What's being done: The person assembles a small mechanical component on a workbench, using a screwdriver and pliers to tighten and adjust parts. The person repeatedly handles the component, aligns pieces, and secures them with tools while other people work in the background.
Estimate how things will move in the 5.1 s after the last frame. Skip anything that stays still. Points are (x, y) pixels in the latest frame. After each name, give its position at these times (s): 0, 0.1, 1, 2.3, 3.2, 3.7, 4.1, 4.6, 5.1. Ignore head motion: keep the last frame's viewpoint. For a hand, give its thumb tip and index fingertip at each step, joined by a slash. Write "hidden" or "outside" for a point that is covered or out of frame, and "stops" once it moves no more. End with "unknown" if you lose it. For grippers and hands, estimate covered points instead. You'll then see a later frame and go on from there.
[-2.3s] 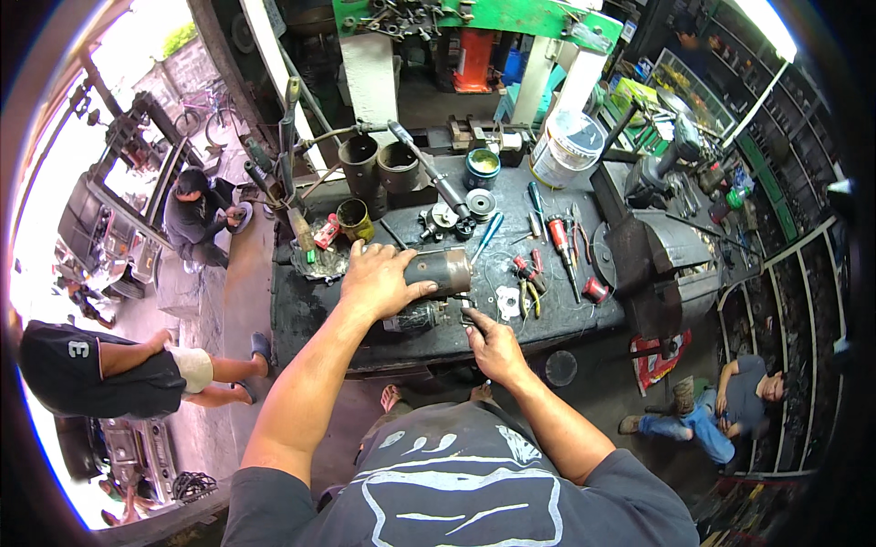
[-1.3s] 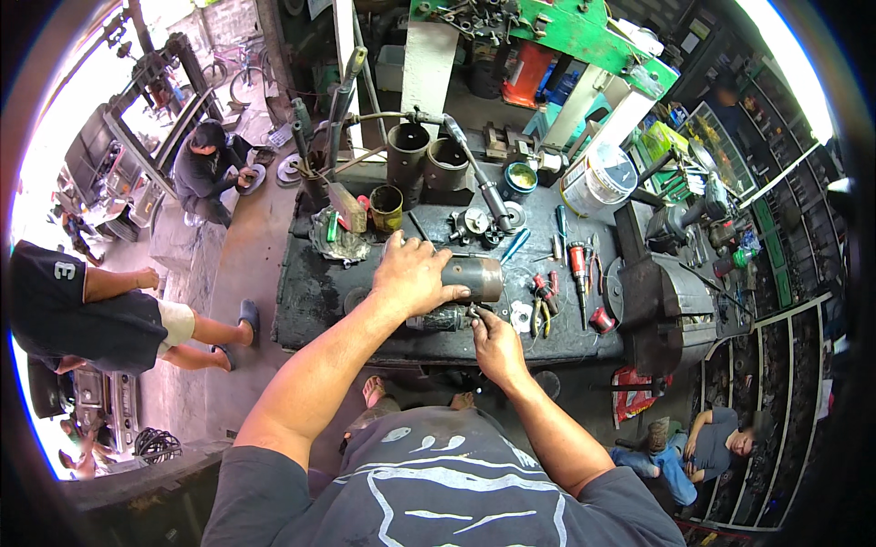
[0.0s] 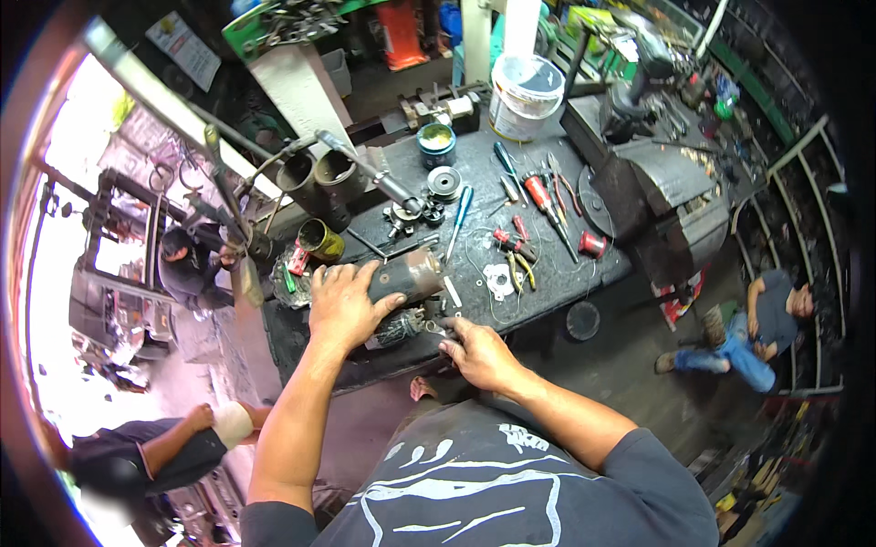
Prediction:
small steel combination wrench: (446, 332) (448, 334) (423, 342) (473, 320) (463, 331) (466, 318) (452, 350) (445, 348) (464, 310)
right hand: (442, 336)/(443, 319) (441, 343)/(443, 333) (426, 322)/(414, 329) (471, 325)/(467, 313) (453, 301)/(453, 303) (463, 312)/(459, 309) (450, 359)/(446, 299) (444, 361)/(436, 300) (460, 315)/(465, 306)

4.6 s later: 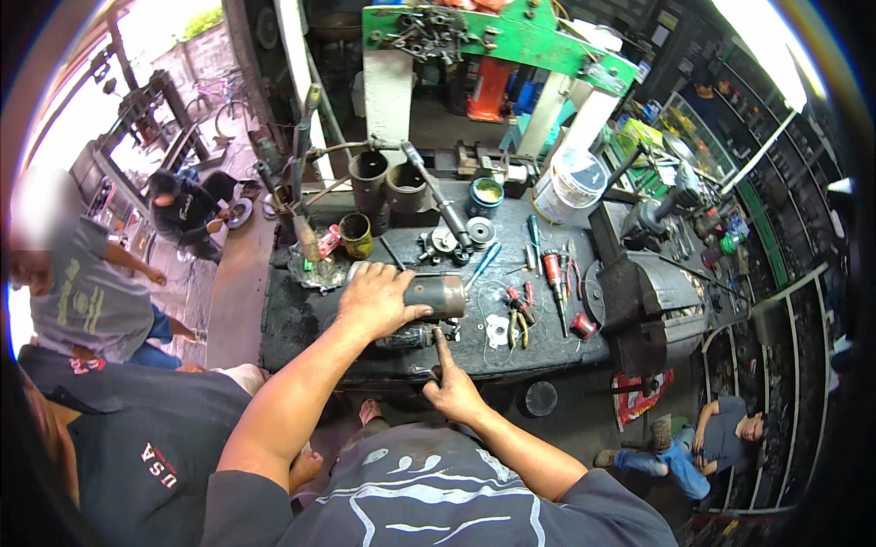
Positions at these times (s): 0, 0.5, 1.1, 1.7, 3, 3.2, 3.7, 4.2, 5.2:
small steel combination wrench: (435, 375) (454, 350) (464, 350) (468, 354) (455, 361) (454, 360) (463, 381) (459, 351) (383, 308)
left hand: (425, 311)/(407, 273) (418, 312)/(403, 274) (419, 314)/(403, 276) (425, 313)/(407, 276) (428, 312)/(408, 275) (428, 311)/(409, 273) (427, 310)/(407, 272) (411, 302)/(399, 266) (341, 295)/(351, 283)
right hand: (432, 386)/(442, 330) (450, 354)/(455, 348) (451, 348)/(453, 346) (457, 355)/(455, 354) (443, 363)/(443, 363) (444, 364)/(444, 362) (462, 382)/(460, 374) (461, 355)/(462, 348) (381, 298)/(374, 280)

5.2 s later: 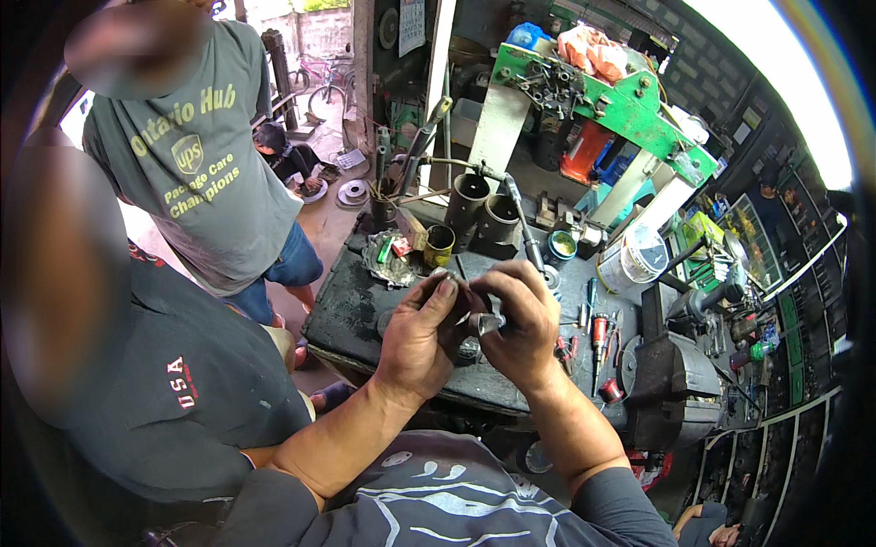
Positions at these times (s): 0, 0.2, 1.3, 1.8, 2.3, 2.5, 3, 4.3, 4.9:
small steel combination wrench: (475, 308) (492, 291) (520, 324) (476, 366) (479, 363) (476, 364) (472, 413) (499, 370) (507, 372)
left hand: (441, 285)/(452, 278) (462, 267)/(474, 252) (462, 300)/(474, 290) (431, 319)/(445, 316) (438, 313)/(453, 310) (438, 313)/(447, 316) (393, 362)/(395, 362) (403, 330)/(390, 309) (431, 324)/(413, 282)
right hand: (475, 299)/(479, 281) (484, 282)/(489, 264) (503, 336)/(505, 341) (453, 381)/(453, 380) (455, 376)/(457, 379) (455, 377)/(455, 378) (465, 417)/(460, 412) (488, 361)/(493, 355) (497, 359)/(499, 362)

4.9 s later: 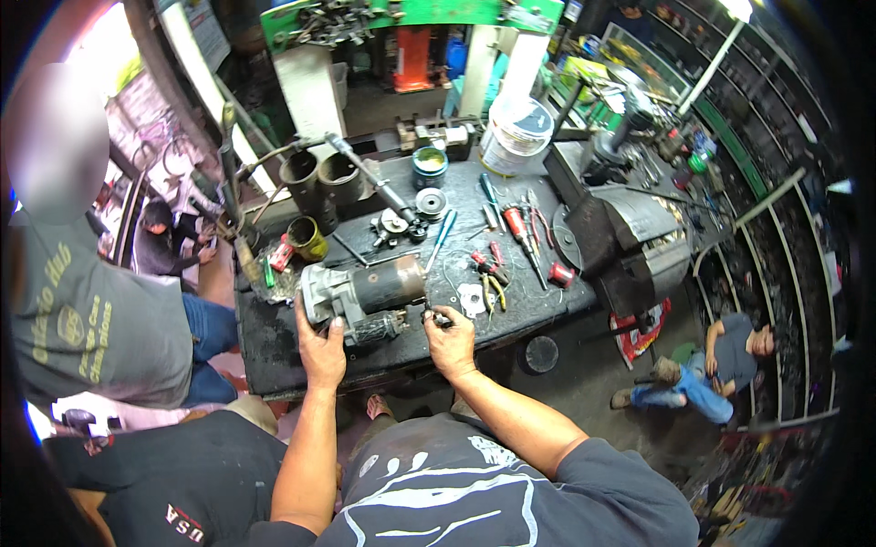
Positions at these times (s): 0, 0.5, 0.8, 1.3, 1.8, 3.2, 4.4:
small steel combination wrench: (439, 319) (433, 342) (406, 369) (430, 354) (437, 339) (407, 367) (580, 411)
left hand: (340, 319)/(300, 290) (339, 320)/(295, 293) (343, 319)/(298, 294) (343, 318)/(300, 291) (346, 317)/(302, 292) (326, 324)/(291, 295) (439, 288)/(430, 260)
right hand: (421, 313)/(427, 312) (424, 347)/(418, 326) (407, 376)/(417, 312) (415, 356)/(414, 321) (422, 306)/(423, 311) (412, 372)/(403, 333) (573, 414)/(591, 395)

